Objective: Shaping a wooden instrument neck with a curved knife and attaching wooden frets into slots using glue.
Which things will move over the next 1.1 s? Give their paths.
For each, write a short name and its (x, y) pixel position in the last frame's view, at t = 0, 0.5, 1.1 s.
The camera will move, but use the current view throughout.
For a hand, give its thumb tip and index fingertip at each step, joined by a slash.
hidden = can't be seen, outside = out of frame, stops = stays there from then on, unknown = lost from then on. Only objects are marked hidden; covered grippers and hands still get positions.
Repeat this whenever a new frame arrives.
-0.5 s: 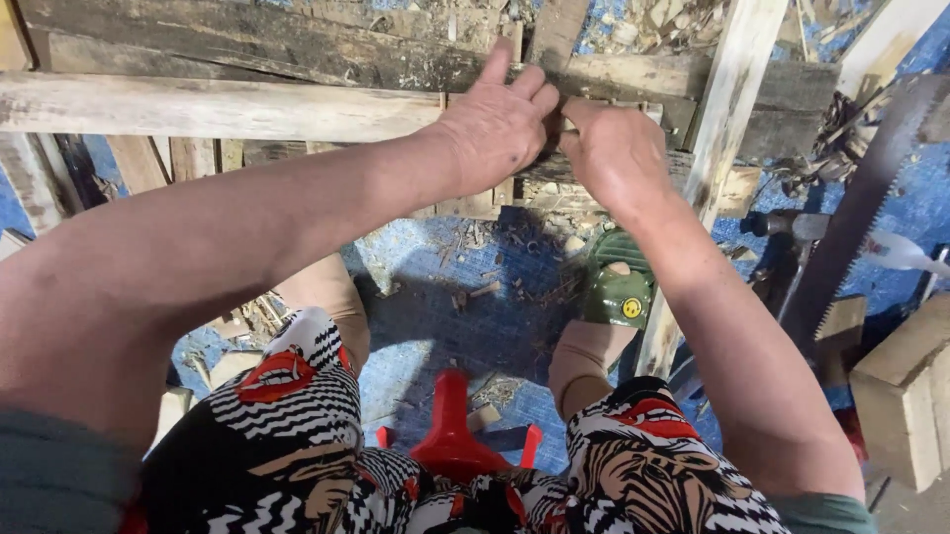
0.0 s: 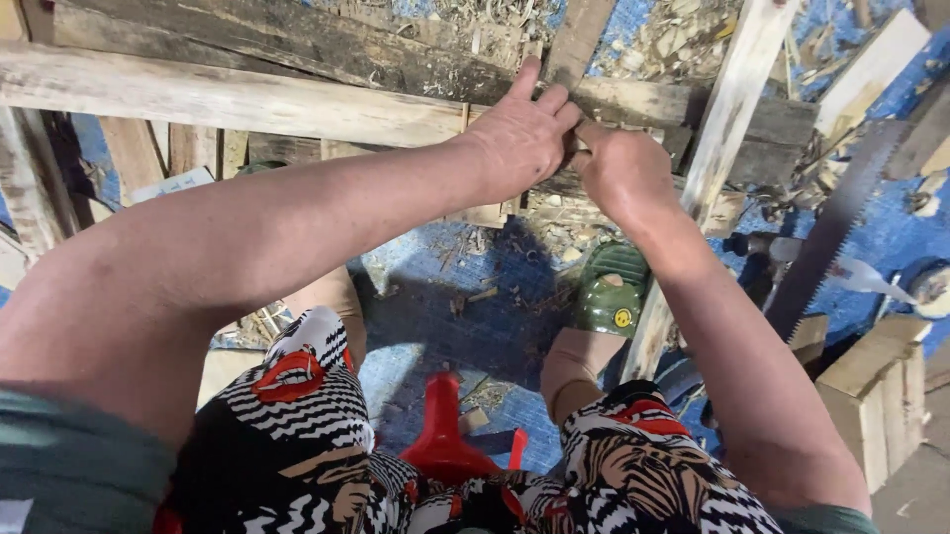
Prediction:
small wooden fret: (574, 139) (568, 137) (543, 132)
left hand: (522, 162)/(555, 142) (540, 121)/(553, 107) (386, 234)/(393, 230)
right hand: (590, 160)/(575, 139) (575, 155)/(563, 128) (583, 149)/(584, 162)

